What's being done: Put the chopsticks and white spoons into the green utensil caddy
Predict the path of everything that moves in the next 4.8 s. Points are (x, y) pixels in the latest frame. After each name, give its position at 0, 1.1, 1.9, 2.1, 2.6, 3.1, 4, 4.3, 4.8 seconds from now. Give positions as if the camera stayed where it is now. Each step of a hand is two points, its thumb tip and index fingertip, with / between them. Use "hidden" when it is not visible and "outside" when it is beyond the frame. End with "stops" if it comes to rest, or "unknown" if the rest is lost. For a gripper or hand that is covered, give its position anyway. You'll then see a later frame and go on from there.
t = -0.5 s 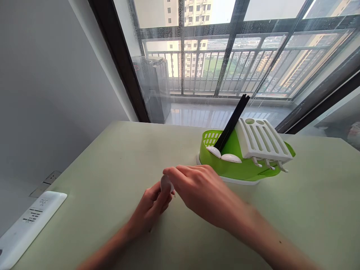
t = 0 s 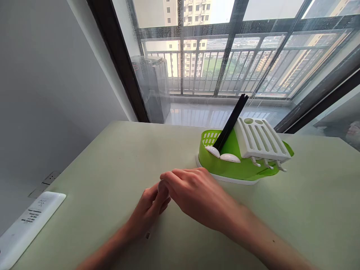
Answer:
white soup spoon: (158, 202) (214, 131) (233, 118) (230, 120) (227, 124) (210, 141) (208, 142) (208, 142) (205, 144)
left hand: (167, 186)/(161, 202) (162, 182)/(167, 184) (170, 182)/(169, 192) (171, 183)/(170, 193) (171, 183)/(170, 194) (171, 185)/(171, 194) (173, 186)/(173, 195) (174, 186)/(174, 195) (175, 188)/(174, 198)
right hand: (176, 185)/(175, 193) (229, 130)/(218, 127) (251, 112)/(238, 112) (247, 115)/(238, 114) (241, 117)/(232, 118) (209, 137)/(207, 136) (205, 143)/(205, 143) (205, 144)/(206, 142) (206, 147)/(204, 143)

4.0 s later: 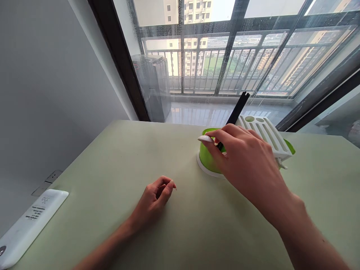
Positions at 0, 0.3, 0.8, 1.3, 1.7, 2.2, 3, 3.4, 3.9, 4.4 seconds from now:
green and white utensil caddy: (245, 149) (245, 149) (245, 149) (245, 149) (245, 149) (245, 149) (245, 149) (246, 151) (266, 149) (297, 148)
white soup spoon: (209, 140) (208, 140) (206, 142) (205, 142) (207, 141) (203, 141) (267, 141) stops
right hand: (206, 140)/(206, 141) (206, 142)/(206, 140) (207, 145)/(204, 141) (207, 146)/(204, 140) (207, 146)/(204, 139) (209, 148)/(207, 145) (183, 173)/(169, 174) (179, 173)/(170, 158) (201, 154)/(203, 138) (223, 145)/(228, 141)

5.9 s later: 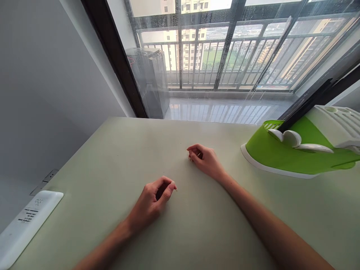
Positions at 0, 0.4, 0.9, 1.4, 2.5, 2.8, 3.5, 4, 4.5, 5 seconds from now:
left hand: (175, 185)/(173, 194) (175, 186)/(173, 195) (176, 185)/(173, 195) (176, 185)/(173, 195) (177, 188)/(175, 196) (177, 188)/(175, 197) (178, 191)/(176, 198) stops

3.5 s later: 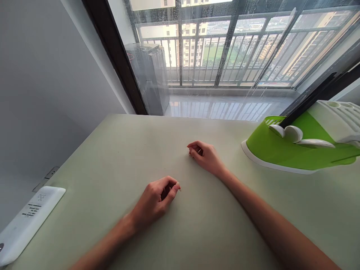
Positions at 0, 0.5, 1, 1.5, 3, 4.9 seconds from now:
green and white utensil caddy: (305, 141) (305, 141) (305, 141) (305, 141) (305, 141) (297, 145)
right hand: (192, 150)/(188, 149) (192, 150)/(188, 149) (192, 150)/(188, 149) (192, 150)/(188, 149) (192, 149)/(189, 149) (282, 113)/(298, 122)

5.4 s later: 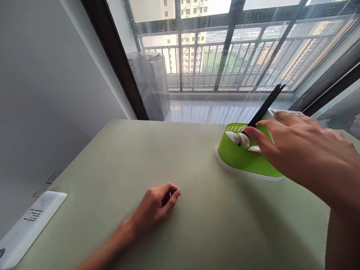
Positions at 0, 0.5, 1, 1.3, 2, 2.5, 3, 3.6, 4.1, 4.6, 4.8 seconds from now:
green and white utensil caddy: (265, 150) (245, 151) (216, 159) (207, 163) (222, 167) (236, 168) (228, 163) (223, 165) (218, 169) (214, 169) (213, 171)
bundle of black chopsticks: (265, 109) (265, 109) (265, 109) (265, 109) (265, 109) (265, 109) (190, 142) (182, 137) (90, 79) (92, 132) (105, 162)
left hand: (178, 193)/(177, 200) (179, 193)/(178, 199) (178, 191)/(177, 199) (177, 190)/(174, 199) (159, 122)/(161, 130) (203, 116)/(191, 109) (212, 121)/(202, 117) (194, 108)/(191, 113) (3, 14)/(40, 33) (94, 84)/(93, 93) (129, 116)/(126, 124)
right hand: (247, 130)/(258, 138) (227, 138)/(237, 143) (203, 155)/(196, 154) (197, 163)/(188, 150) (205, 164)/(198, 151) (260, 142)/(240, 141) (247, 148)/(231, 143) (244, 156)/(226, 148) (236, 161)/(219, 153) (230, 167)/(213, 149) (230, 167)/(212, 149)

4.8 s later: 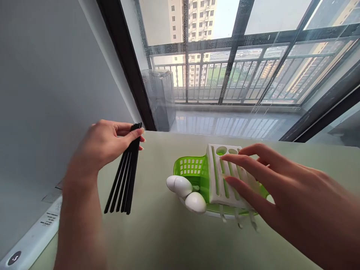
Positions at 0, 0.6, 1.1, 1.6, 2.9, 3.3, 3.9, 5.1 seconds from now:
bundle of black chopsticks: (125, 170) (127, 191) (115, 218) (114, 222) (128, 246) stops
white soup spoon: (172, 183) (172, 183) (172, 183) (172, 183) hidden (139, 159) (133, 226) outside
white soup spoon: (183, 187) (183, 187) (183, 187) (183, 187) hidden (142, 153) (143, 219) (166, 269)
white soup spoon: (195, 202) (195, 202) (195, 202) (195, 202) (187, 192) (134, 142) (153, 206) (179, 200)
left hand: (147, 130)/(143, 136) (151, 158)/(146, 164) (141, 173)/(136, 182) (137, 175)/(132, 176) (206, 209)/(193, 189) (104, 118)/(118, 145) (160, 179)/(148, 194) (188, 188)/(193, 171)
right hand: (239, 181)/(221, 163) (243, 182)/(227, 177) (232, 179)/(224, 163) (232, 178)/(222, 168) (232, 176)/(221, 163) (232, 178)/(220, 162) (232, 178)/(221, 160) (239, 182)/(226, 175)

